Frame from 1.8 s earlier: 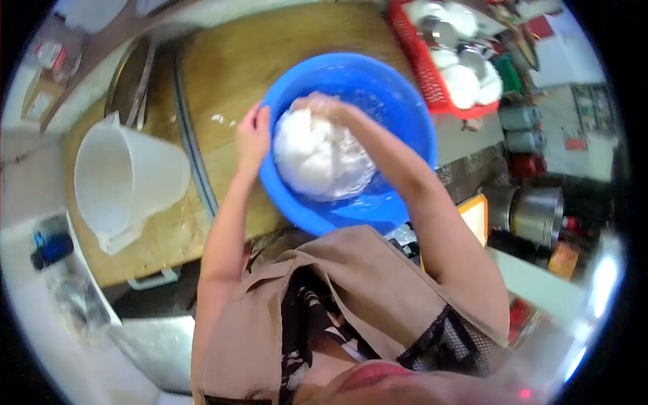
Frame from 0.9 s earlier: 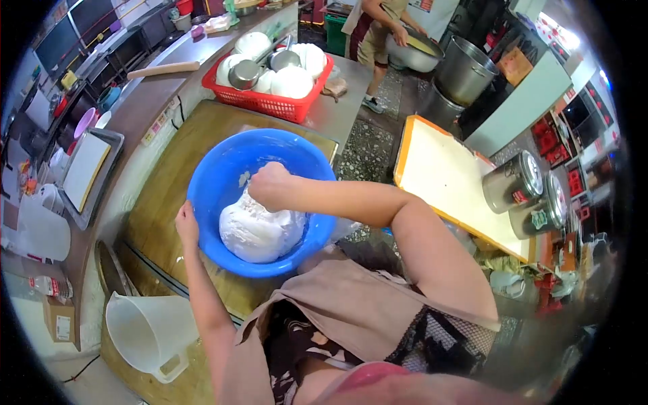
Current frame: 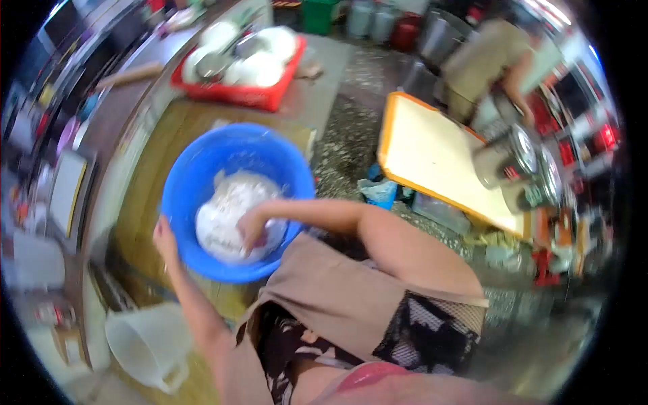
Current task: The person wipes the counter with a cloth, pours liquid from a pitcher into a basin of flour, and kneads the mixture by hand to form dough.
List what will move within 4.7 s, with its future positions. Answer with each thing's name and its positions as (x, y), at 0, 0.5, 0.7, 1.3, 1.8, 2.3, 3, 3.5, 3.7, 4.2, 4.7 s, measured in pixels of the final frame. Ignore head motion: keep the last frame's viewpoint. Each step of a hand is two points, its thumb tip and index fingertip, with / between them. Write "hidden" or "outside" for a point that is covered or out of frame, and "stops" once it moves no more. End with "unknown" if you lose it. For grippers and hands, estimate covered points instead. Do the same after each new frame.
blue plastic basin: (238, 202) (224, 208) (213, 208) (221, 209) (224, 209) (221, 215) (224, 214) (221, 222) (221, 217) (224, 216) (214, 217)
white dough ball: (239, 217) (238, 224) (237, 226) (226, 225) (239, 223) (233, 232) (221, 229) (238, 236) (242, 229) (239, 225) (230, 229)
left hand: (162, 216)/(170, 220) (183, 254)/(188, 251) (170, 240)/(173, 239) (168, 181)/(166, 180) (184, 258)/(190, 254) (167, 215)/(169, 215) (185, 260)/(184, 256) (167, 234)/(166, 231) (165, 230)/(164, 228) (181, 267)/(191, 264) (172, 256)/(172, 253)
right hand: (249, 254)/(261, 246) (188, 208)/(197, 209) (194, 229)/(196, 228) (235, 218)/(229, 213) (197, 212)/(200, 212) (257, 232)/(255, 224) (188, 206)/(196, 200) (234, 231)/(248, 220) (257, 225)/(249, 220) (229, 169)/(237, 170) (188, 210)/(198, 215)

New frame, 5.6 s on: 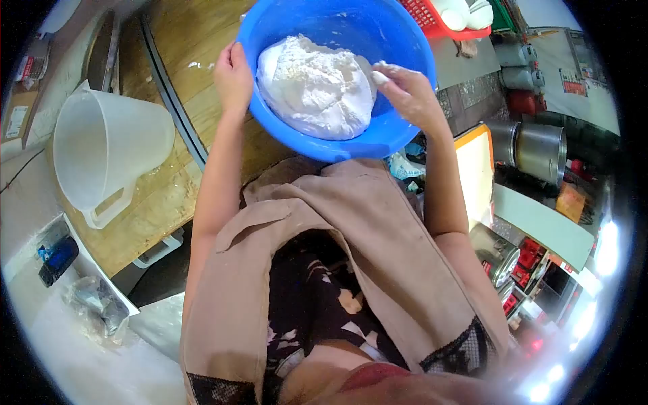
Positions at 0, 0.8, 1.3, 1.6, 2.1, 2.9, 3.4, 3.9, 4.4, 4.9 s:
white dough ball: (315, 88) (315, 88) (313, 98) (307, 82) (312, 71) (312, 71) (310, 95) (312, 79) (307, 76) (331, 84)
left hand: (238, 45)/(240, 44) (241, 83)/(247, 82) (249, 20)/(247, 23) outside (214, 58)/(219, 58) (239, 76)/(237, 70) (247, 37)/(248, 34) (255, 19)/(253, 23) (231, 62)/(246, 75) outside/(276, 8)
right hand: (377, 78)/(377, 69) (303, 5)/(300, 14) (312, 93)/(328, 93) (309, 90)/(310, 72) (402, 69)/(399, 65) (327, 16)/(325, 21) (315, 73)/(331, 84) (337, 78)/(339, 79) (263, 44)/(282, 54) (346, 90)/(344, 77)

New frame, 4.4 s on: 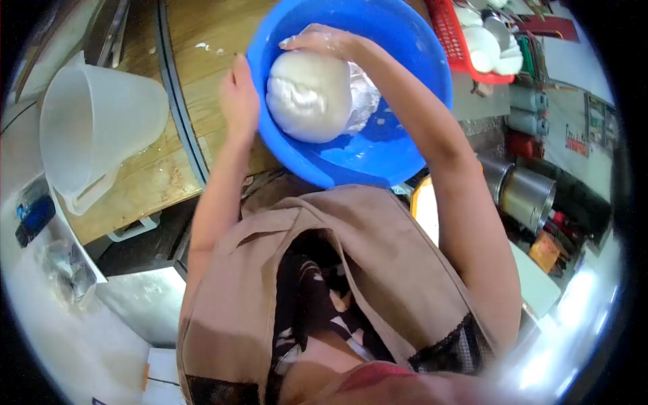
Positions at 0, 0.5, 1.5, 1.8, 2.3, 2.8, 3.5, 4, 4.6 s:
blue plastic basin: (349, 89) (365, 92) (367, 98) (368, 96) (364, 94) (373, 101) (375, 101) (382, 101) (380, 100)
white dough ball: (319, 89) (341, 100) (353, 125) (345, 104) (339, 106) (362, 119) (357, 108) (358, 109) (368, 116)
left hand: (243, 59)/(256, 75) outside/(305, 6) (294, 26)/(293, 30) outside/(318, 4) (279, 73)/(280, 70) (303, 34)/(303, 34) (304, 28)/(305, 30) (306, 32)/(309, 37) (303, 35)/(309, 40)
right hand: (282, 46)/(299, 60) (356, 112)/(357, 98) (372, 140)/(373, 134) (361, 108)/(361, 96) (298, 79)/(302, 74) (378, 142)/(378, 127) (357, 138)/(358, 132) (369, 74)/(351, 83) (456, 149)/(465, 150)

